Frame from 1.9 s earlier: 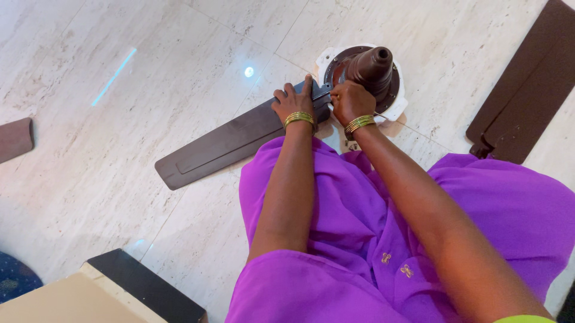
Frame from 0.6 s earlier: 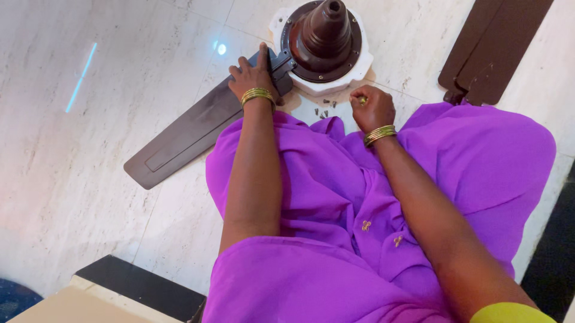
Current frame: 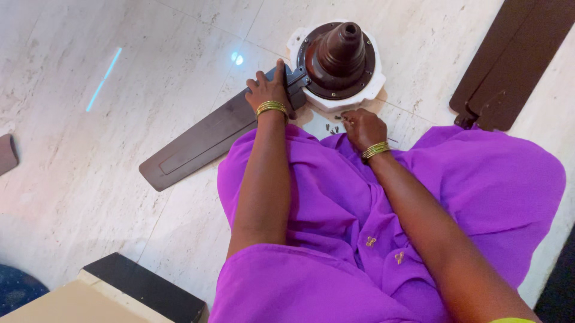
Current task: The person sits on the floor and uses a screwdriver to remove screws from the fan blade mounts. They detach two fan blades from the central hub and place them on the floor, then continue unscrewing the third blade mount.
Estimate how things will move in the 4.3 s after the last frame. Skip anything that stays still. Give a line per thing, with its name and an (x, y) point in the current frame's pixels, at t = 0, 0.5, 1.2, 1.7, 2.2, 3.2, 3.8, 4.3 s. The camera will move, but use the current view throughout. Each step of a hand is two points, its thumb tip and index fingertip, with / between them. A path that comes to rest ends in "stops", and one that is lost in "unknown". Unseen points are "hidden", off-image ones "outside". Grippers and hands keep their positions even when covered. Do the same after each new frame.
yellow-handled screwdriver: (354, 123) (352, 126) (352, 124) (354, 126) (357, 118) (340, 64) stops
left hand: (293, 121)/(280, 58) (292, 121)/(278, 60) (292, 122)/(278, 61) (292, 121)/(277, 62) (287, 112)/(277, 62) (283, 99)/(277, 65) (288, 117)/(279, 67) (293, 123)/(279, 68)
right hand: (344, 122)/(344, 116) (344, 124)/(343, 117) (344, 126)/(345, 121) (348, 126)/(348, 121) (344, 115)/(346, 109) (298, 72)/(299, 73) (299, 74)/(301, 73) (302, 69)/(302, 69)

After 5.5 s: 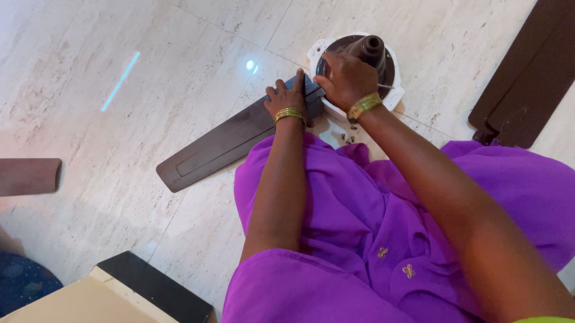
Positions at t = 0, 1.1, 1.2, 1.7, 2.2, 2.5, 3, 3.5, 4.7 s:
yellow-handled screwdriver: (381, 85) (370, 139) (369, 142) (370, 138) (372, 135) (371, 135) (368, 135) (368, 141) (368, 140)
left hand: (310, 128)/(300, 69) (317, 125)/(309, 62) (320, 128)/(310, 65) (320, 125)/(312, 62) (315, 123)/(306, 61) (319, 122)/(304, 62) (322, 74)/(317, 67) (324, 78)/(318, 76) (328, 74)/(324, 74)
right hand: (316, 80)/(326, 60) (362, 141)/(364, 135) (363, 138)/(364, 134) (363, 135)/(364, 130) (363, 134)/(365, 128) (364, 134)/(365, 128) (363, 136)/(363, 132) (360, 137)/(361, 132) (359, 139)/(361, 136)

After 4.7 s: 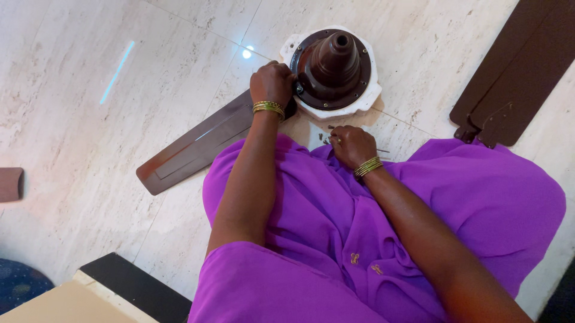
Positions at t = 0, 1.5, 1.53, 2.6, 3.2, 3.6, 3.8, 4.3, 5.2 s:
left hand: (294, 75)/(290, 76) (295, 77)/(291, 69) (294, 77)/(290, 68) (304, 85)/(298, 83) (288, 69)/(284, 72) (295, 72)/(290, 73) (294, 75)/(291, 74) (298, 76)/(287, 73) (293, 76)/(295, 74)

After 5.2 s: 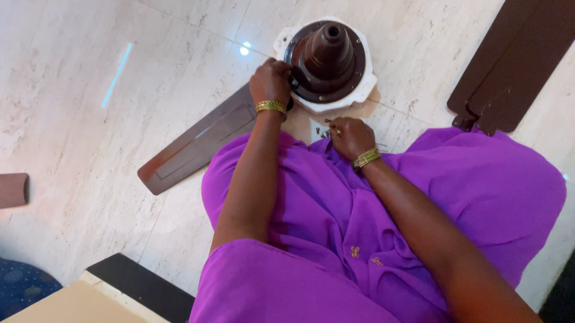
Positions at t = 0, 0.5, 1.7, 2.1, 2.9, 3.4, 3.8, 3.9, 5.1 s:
yellow-handled screwdriver: (339, 132) (341, 132) (383, 118) (387, 127) (370, 115) (363, 99) (343, 72) (340, 65) (318, 63)
left hand: (289, 70)/(291, 68) (290, 71)/(283, 72) (272, 91)/(257, 84) (284, 129)/(259, 85) (300, 118)/(279, 68) (296, 119)/(278, 67) (303, 116)/(281, 59) (305, 116)/(280, 59) (294, 102)/(279, 62)
right hand: (330, 134)/(331, 130) (333, 131)/(335, 128) (370, 117)/(372, 109) (373, 126)/(376, 116) (370, 117)/(362, 100) (352, 101)/(355, 87) (335, 66)/(345, 52) (335, 58)/(345, 43) (318, 62)/(318, 47)

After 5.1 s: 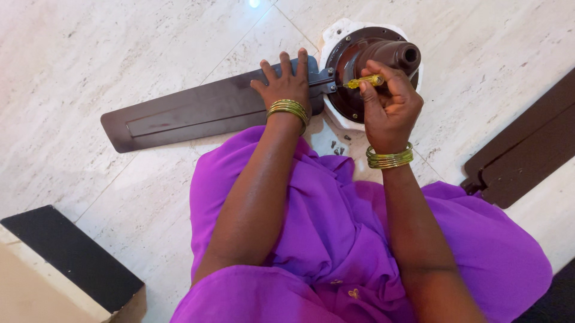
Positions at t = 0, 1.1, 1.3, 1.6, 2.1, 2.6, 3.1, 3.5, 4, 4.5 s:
right hand: (362, 81)/(370, 63) (356, 84)/(368, 60) (350, 84)/(362, 64) (351, 87)/(370, 77) (368, 78)/(379, 57) (360, 81)/(378, 65) (357, 84)/(369, 70) (363, 82)/(369, 66) (364, 81)/(370, 68) (370, 81)/(376, 67)

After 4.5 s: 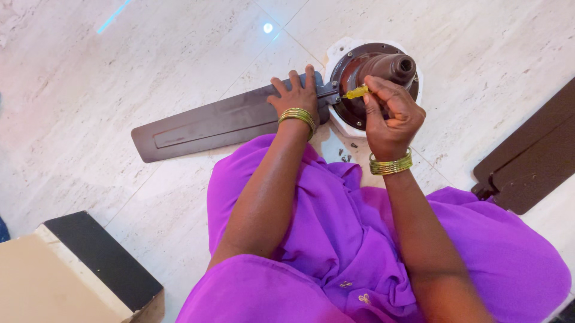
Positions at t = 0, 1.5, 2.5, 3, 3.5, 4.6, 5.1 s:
yellow-handled screwdriver: (356, 92) (357, 95) (356, 99) (359, 100) (358, 102) (360, 104) (408, 129)
right hand: (366, 92)/(370, 79) (370, 92)/(371, 83) (368, 101)/(375, 86) (367, 105)/(374, 92) (367, 106)/(376, 93) (369, 104)/(381, 89) (426, 125)/(434, 113)

